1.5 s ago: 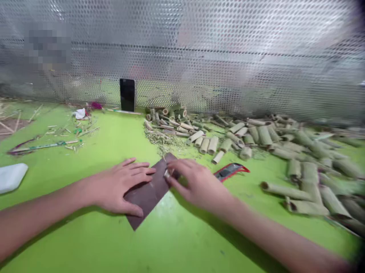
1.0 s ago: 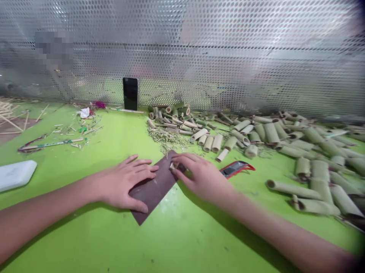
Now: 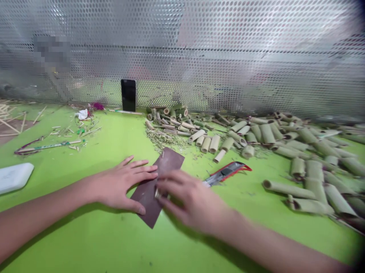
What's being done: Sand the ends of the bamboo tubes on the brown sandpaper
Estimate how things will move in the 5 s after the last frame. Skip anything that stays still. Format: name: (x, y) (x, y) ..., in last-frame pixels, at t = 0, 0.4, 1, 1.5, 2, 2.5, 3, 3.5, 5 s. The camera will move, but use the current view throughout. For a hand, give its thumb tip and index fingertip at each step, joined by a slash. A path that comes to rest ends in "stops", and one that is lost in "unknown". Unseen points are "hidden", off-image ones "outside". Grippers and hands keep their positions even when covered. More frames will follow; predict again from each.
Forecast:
short pale bamboo tube: (159, 193) (154, 214) (158, 191) (168, 176) (160, 199) (161, 186) (169, 172) (154, 205) (157, 202)
right hand: (162, 192)/(157, 187) (160, 205)/(152, 201) (162, 191)/(157, 183) (166, 184)/(161, 181) (158, 203)/(149, 195) (163, 191)/(160, 189) (164, 188)/(161, 187) (157, 205)/(155, 206) (159, 200)/(161, 198)

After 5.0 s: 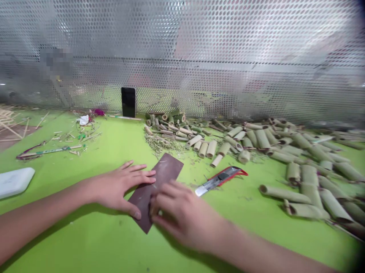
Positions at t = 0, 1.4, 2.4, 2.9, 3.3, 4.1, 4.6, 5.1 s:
short pale bamboo tube: (154, 206) (162, 187) (164, 183) (161, 200) (165, 183) (160, 191) (158, 195) (167, 188)
right hand: (156, 204)/(159, 202) (159, 195)/(154, 193) (159, 196)/(156, 194) (158, 202)/(160, 198) (161, 196)/(162, 196) (159, 199)/(159, 202) (158, 203)/(155, 204) (166, 197)/(160, 193)

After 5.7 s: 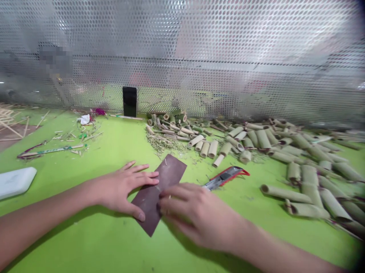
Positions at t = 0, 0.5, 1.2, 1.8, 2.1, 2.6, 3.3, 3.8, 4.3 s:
brown sandpaper sheet: (159, 193) (160, 187) (160, 187) (160, 188) (160, 190) (157, 193) (151, 196) (151, 198) (149, 198)
short pale bamboo tube: (163, 204) (166, 188) (163, 192) (160, 195) (175, 169) (180, 169) (193, 170) (187, 171) (164, 179)
left hand: (147, 222)/(159, 181) (157, 220)/(160, 175) (157, 221)/(159, 175) (156, 222)/(161, 176) (152, 220)/(161, 177) (144, 222)/(161, 179) (146, 212)/(152, 188) (146, 208)/(150, 191) (147, 204)/(155, 189)
right hand: (167, 209)/(160, 207) (165, 199)/(160, 198) (163, 202)/(158, 203) (162, 206)/(155, 208) (179, 169)/(170, 169) (185, 157)/(175, 169) (186, 156)/(194, 180) (184, 158)/(187, 179) (171, 184)/(162, 180)

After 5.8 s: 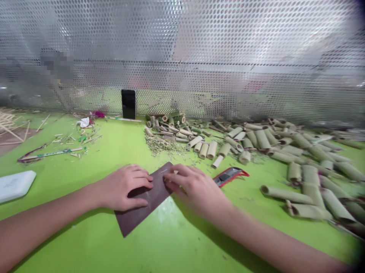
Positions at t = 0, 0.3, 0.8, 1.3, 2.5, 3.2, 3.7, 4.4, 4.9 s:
short pale bamboo tube: (169, 178) (169, 179) (166, 180) (160, 199) (164, 182) (161, 194) (163, 183) (160, 199) (163, 183)
left hand: (149, 205)/(154, 188) (148, 204)/(153, 188) (149, 204)/(154, 187) (148, 196)/(155, 190) (147, 192)/(154, 187) stops
right hand: (168, 186)/(162, 184) (167, 187)/(162, 186) (164, 190)/(158, 190) (161, 201)/(156, 200) (164, 185)/(159, 182) (161, 197)/(158, 192) (165, 183)/(159, 179) (161, 199)/(154, 198) (160, 194)/(151, 186)

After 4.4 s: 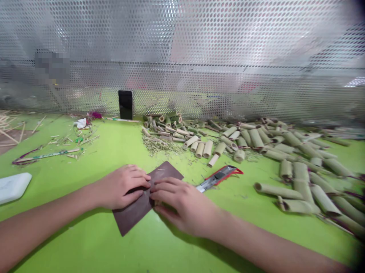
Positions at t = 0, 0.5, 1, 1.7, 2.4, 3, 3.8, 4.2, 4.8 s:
short pale bamboo tube: (156, 197) (160, 181) (163, 181) (157, 198) (153, 206) (225, 138) hidden hidden hidden
right hand: (158, 198)/(151, 197) (157, 192)/(147, 185) (160, 185)/(155, 186) (158, 193)/(155, 194) (155, 207)/(151, 205) (220, 138)/(219, 141) (214, 131)/(214, 134) unknown

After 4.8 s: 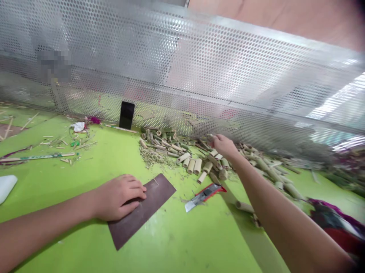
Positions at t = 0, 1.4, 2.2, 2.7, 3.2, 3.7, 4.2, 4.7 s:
slim greenish bamboo tube: (212, 137) (147, 192) (148, 195) (146, 203) (149, 206) (150, 203) (162, 183) (152, 190)
left hand: (139, 203)/(147, 201) (149, 202)/(137, 202) (146, 198)/(137, 203) (93, 146)/(88, 153) (150, 206)/(130, 207) (148, 194)/(137, 209) (113, 157)/(106, 167) (121, 163)/(119, 160)
right hand: (212, 137)/(209, 143) (148, 189)/(148, 197) (141, 196)/(145, 199) (143, 201)/(145, 204) (143, 214)/(142, 210) (147, 207)/(149, 208) (158, 185)/(159, 185) (152, 192)/(149, 189)

